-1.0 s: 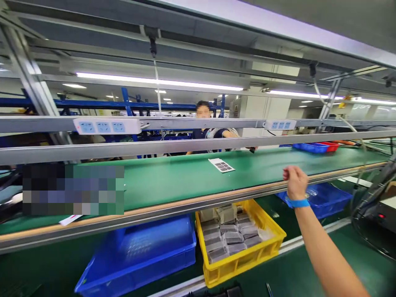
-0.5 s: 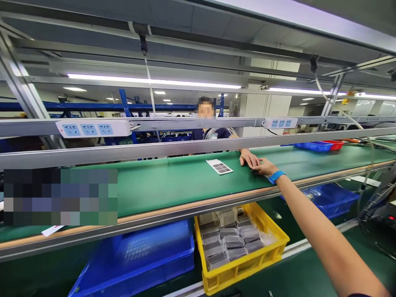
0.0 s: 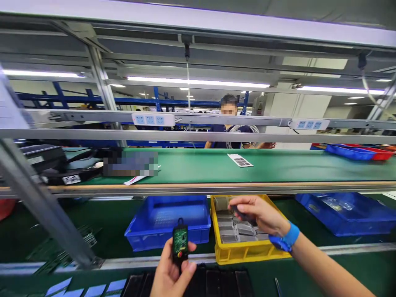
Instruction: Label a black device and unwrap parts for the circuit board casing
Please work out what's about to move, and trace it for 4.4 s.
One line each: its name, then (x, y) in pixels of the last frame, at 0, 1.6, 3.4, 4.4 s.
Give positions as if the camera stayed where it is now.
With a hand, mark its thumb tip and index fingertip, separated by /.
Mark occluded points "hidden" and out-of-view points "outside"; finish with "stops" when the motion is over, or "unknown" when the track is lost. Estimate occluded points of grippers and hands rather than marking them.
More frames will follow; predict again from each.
black device body: (180, 245) outside (198, 234) (216, 185)
black device cover: (243, 214) outside (198, 232) (216, 185)
white label sheet: (240, 160) (240, 160) (233, 169) (236, 184)
left hand: (198, 260)/(182, 242) outside/(184, 289) (207, 235)/(208, 230) (237, 191)/(224, 187)
right hand: (236, 207)/(231, 204) (175, 284)/(181, 281) (239, 182)/(237, 178) (240, 197)/(231, 194)

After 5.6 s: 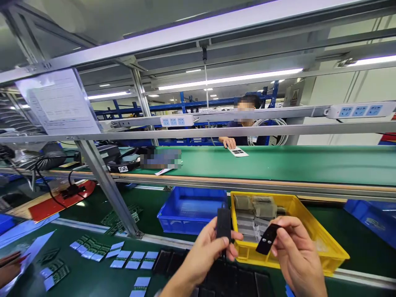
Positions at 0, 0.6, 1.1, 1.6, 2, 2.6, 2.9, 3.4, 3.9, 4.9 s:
black device body: (223, 226) outside (208, 288) (214, 284) (215, 286) (216, 292) (217, 293) (216, 290) (214, 288) (214, 292)
black device cover: (223, 224) outside hidden hidden hidden hidden hidden hidden hidden hidden
black faceplate label: (268, 238) (224, 233) (212, 290) (216, 285) (216, 286) (217, 291) (217, 292) (217, 290) (216, 289) (214, 294)
left hand: (236, 239)/(234, 222) outside outside/(213, 269) outside/(218, 268) outside/(220, 269) outside/(222, 272) outside/(220, 272) outside/(222, 272) outside/(221, 273) (206, 286)/(222, 281)
right hand: (281, 226)/(279, 224) (227, 226)/(231, 227) (215, 268)/(219, 270) (218, 265)/(222, 267) (217, 267)/(222, 269) (218, 271)/(222, 273) (219, 272)/(222, 273) (218, 268)/(222, 271) (217, 269)/(220, 270) (215, 265)/(220, 251)

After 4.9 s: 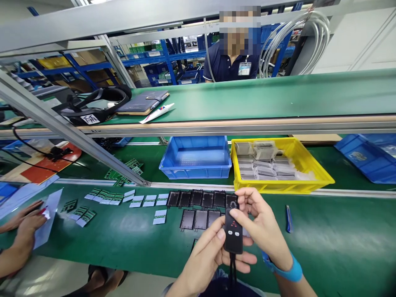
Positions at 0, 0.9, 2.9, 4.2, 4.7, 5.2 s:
black device body: (233, 230) (226, 224) hidden hidden hidden hidden
black faceplate label: (233, 231) (226, 224) hidden hidden hidden hidden
white protective wrap: hidden hidden hidden hidden (261, 157) (230, 216)
left hand: (225, 228)/(238, 219) (226, 223)/(225, 208) (179, 216)/(177, 214) unknown
right hand: (232, 209)/(235, 196) (226, 225)/(224, 197) (221, 152)/(222, 151) unknown

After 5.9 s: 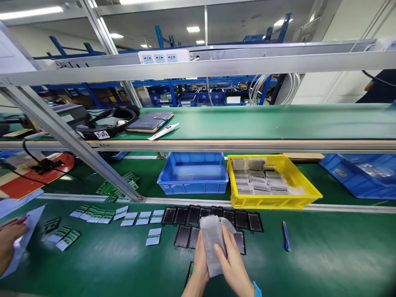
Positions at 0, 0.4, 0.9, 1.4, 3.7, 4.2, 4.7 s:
white protective wrap: (214, 243) (211, 252) (211, 250) hidden (251, 296) (232, 267) (218, 246)
black plastic casing panel: hidden (210, 250) (223, 255) (254, 243) stops
black plastic casing panel: hidden hidden hidden hidden (285, 264) (267, 246) (269, 241)
left hand: (202, 230)/(214, 228) (207, 233)/(212, 228) (199, 238)/(199, 235) unknown
right hand: (218, 243)/(220, 224) (226, 241)/(219, 236) (226, 248)/(221, 250) (241, 235)/(243, 237) (283, 255)/(279, 258) (256, 243)/(259, 241) (239, 245)/(239, 226)

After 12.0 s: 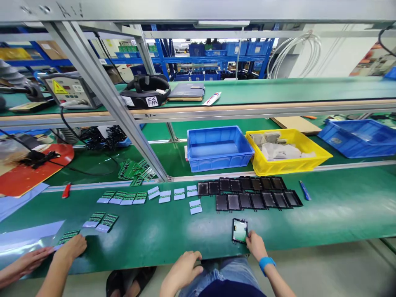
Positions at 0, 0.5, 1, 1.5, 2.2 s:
casing with green circuit board: (240, 231) (207, 238) (205, 258) (204, 263) (203, 266)
left hand: (199, 270)/(203, 264) (205, 236)/(206, 222) (191, 249)/(199, 233) (189, 253)/(198, 234) (189, 259)/(197, 235)
right hand: (242, 237)/(244, 237) (217, 242)/(218, 244) (223, 266)/(214, 241) (223, 274)/(213, 246) (226, 276)/(217, 246)

